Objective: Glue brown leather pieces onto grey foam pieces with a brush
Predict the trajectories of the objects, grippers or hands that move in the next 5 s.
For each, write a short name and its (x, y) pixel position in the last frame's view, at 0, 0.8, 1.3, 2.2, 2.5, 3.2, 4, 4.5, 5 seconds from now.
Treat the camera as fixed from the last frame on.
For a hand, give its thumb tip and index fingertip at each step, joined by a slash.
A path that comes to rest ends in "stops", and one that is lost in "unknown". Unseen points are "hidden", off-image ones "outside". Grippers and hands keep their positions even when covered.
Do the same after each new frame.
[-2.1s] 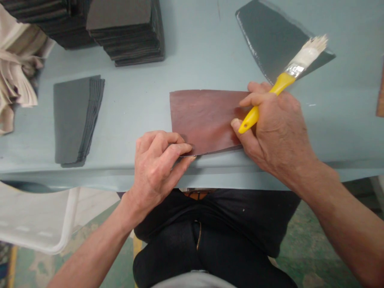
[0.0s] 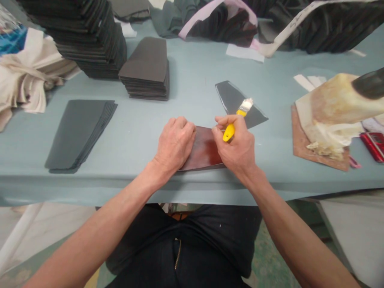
yellow-handled glue brush: (239, 117) (231, 117) (231, 117) (231, 117) (216, 117) (218, 129) (240, 126) (223, 132) (249, 102)
brown leather piece: (204, 148) (202, 149) (202, 149) (203, 148) (199, 149) (197, 140) (201, 148) (196, 141) (207, 148)
left hand: (192, 130)/(191, 136) (192, 136)/(194, 136) (196, 140)/(195, 125) (194, 143)/(189, 125) (191, 143)/(188, 124) (190, 143)/(186, 124) stops
right hand: (217, 129)/(220, 123) (208, 132)/(209, 126) (210, 132)/(210, 126) (211, 130)/(211, 124) (198, 131)/(197, 124) (195, 143)/(198, 134) (211, 133)/(218, 123) (198, 143)/(203, 133) (223, 115)/(223, 106)

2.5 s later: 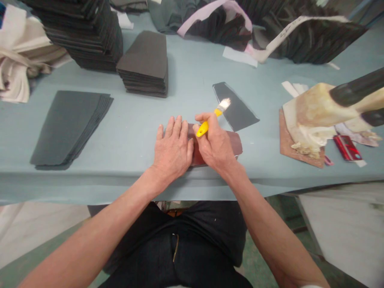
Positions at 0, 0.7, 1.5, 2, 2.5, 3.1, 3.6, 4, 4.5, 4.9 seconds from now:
yellow-handled glue brush: (214, 116) (216, 128) (236, 126) (220, 131) (244, 104) (227, 120) (236, 139) (240, 118) (215, 117) (215, 118)
brown leather piece: (197, 147) (195, 138) (199, 146) (194, 139) (204, 146) (199, 145) (200, 146) (200, 146) (198, 145) (197, 147)
left hand: (189, 141)/(186, 123) (188, 141)/(184, 122) (189, 140)/(184, 122) (188, 140)/(183, 122) (188, 140)/(183, 121) (188, 141)/(183, 121) (189, 141)/(184, 122) (190, 141)/(185, 122) (192, 154)/(184, 132) (194, 175)/(182, 146)
right hand: (197, 129)/(195, 122) (194, 140)/(196, 132) (210, 131)/(216, 122) (197, 141)/(201, 131) (220, 115)/(220, 107) (208, 135)/(207, 125) (212, 149)/(215, 138) (208, 136)/(212, 123) (196, 133)/(195, 125) (194, 133)/(194, 125)

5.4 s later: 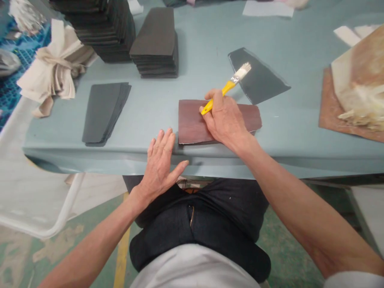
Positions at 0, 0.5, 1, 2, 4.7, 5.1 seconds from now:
yellow-handled glue brush: (227, 88) (227, 89) (226, 90) (222, 83) (196, 100) (194, 99)
brown leather piece: (210, 124) (211, 123) (208, 124) (202, 121) (208, 111) (208, 111)
left hand: (184, 162)/(174, 133) (206, 146)/(204, 121) (190, 166)/(194, 152) (185, 146)/(184, 141) (177, 143)/(181, 143) (171, 111)/(181, 108)
right hand: (203, 109)/(205, 100) (205, 111)/(206, 102) (205, 111)/(206, 102) (195, 121)/(200, 109) (182, 116)/(180, 117) (180, 118)/(180, 116)

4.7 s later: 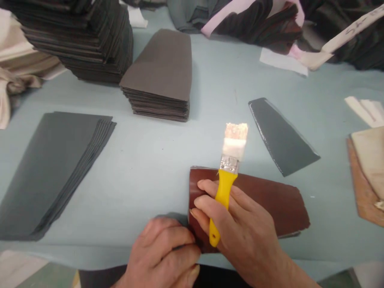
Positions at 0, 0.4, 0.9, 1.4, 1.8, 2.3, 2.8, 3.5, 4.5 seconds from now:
yellow-handled glue brush: (226, 180) (226, 183) (226, 238) (235, 249) (287, 222) (249, 239) (230, 250) (246, 244) outside
brown leather piece: (246, 204) (254, 218) (251, 223) (255, 221) (250, 219) (246, 220) (248, 229) (248, 216) (253, 211)
left hand: (190, 256)/(198, 259) (184, 193)/(201, 191) (191, 195)/(208, 194) (206, 211)/(209, 192) (205, 213)/(212, 193) (206, 214)/(211, 192) (201, 210)/(213, 194) (198, 202)/(207, 188) (225, 198)/(219, 165)
right hand: (202, 205)/(199, 207) (199, 208)/(200, 207) (209, 260)/(202, 275) (206, 273)/outside (239, 232)/(246, 244) (210, 256)/(212, 281) (193, 282)/outside (220, 256)/(213, 275) (311, 223)/(317, 233)

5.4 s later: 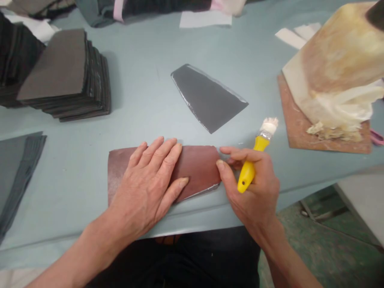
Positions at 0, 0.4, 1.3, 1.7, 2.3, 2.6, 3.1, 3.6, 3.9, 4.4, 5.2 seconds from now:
yellow-handled glue brush: (259, 148) (247, 152) (265, 158) (263, 158) (268, 170) (280, 172) (226, 150) (193, 146) (195, 156) (206, 179) (223, 197)
brown leather piece: (175, 173) (179, 176) (179, 178) (180, 180) (174, 180) (178, 179) (160, 177) (158, 176) (157, 176) (169, 181) (163, 177)
left hand: (182, 179)/(182, 147) (174, 170)/(181, 145) (200, 156)/(193, 159) (200, 157)/(194, 162) (190, 175)/(193, 163) (169, 172)/(185, 165) (144, 155)/(159, 152) (131, 150)/(151, 132) (129, 147)/(153, 132) (163, 158)/(173, 142) (185, 177)/(194, 150)
right hand: (221, 163)/(232, 160) (209, 173)/(212, 179) (202, 187)/(224, 167) (195, 193)/(223, 166) (205, 198)/(232, 183) (216, 189)/(233, 196) (187, 174)/(183, 173) (170, 170)/(166, 158) (166, 181)/(168, 170) (169, 203)/(176, 191) (183, 218)/(188, 210)

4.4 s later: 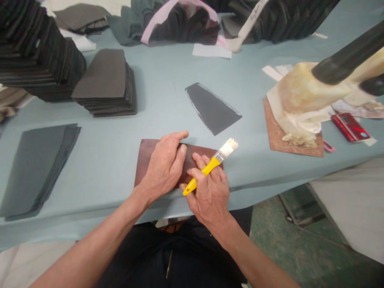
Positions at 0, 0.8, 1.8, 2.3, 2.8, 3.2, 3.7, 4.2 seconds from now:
yellow-handled glue brush: (211, 165) (224, 176) (242, 183) (210, 137) (214, 153) (216, 171) (233, 214) (245, 170)
brown leather piece: (185, 165) (179, 163) (174, 163) (172, 162) (172, 162) (177, 164) (178, 163) (181, 165)
left hand: (183, 146)/(188, 137) (195, 164)/(202, 145) (184, 191)/(205, 181) (182, 193)/(203, 191) (176, 176)/(182, 178) (184, 180)/(193, 157) (196, 187)/(204, 165) (195, 189)/(201, 159)
right hand: (183, 182)/(189, 172) (193, 193)/(198, 186) (212, 201)/(216, 186) (197, 145)/(196, 141) (195, 171)/(193, 161) (193, 189)/(191, 184) (203, 230)/(207, 226) (210, 189)/(215, 182)

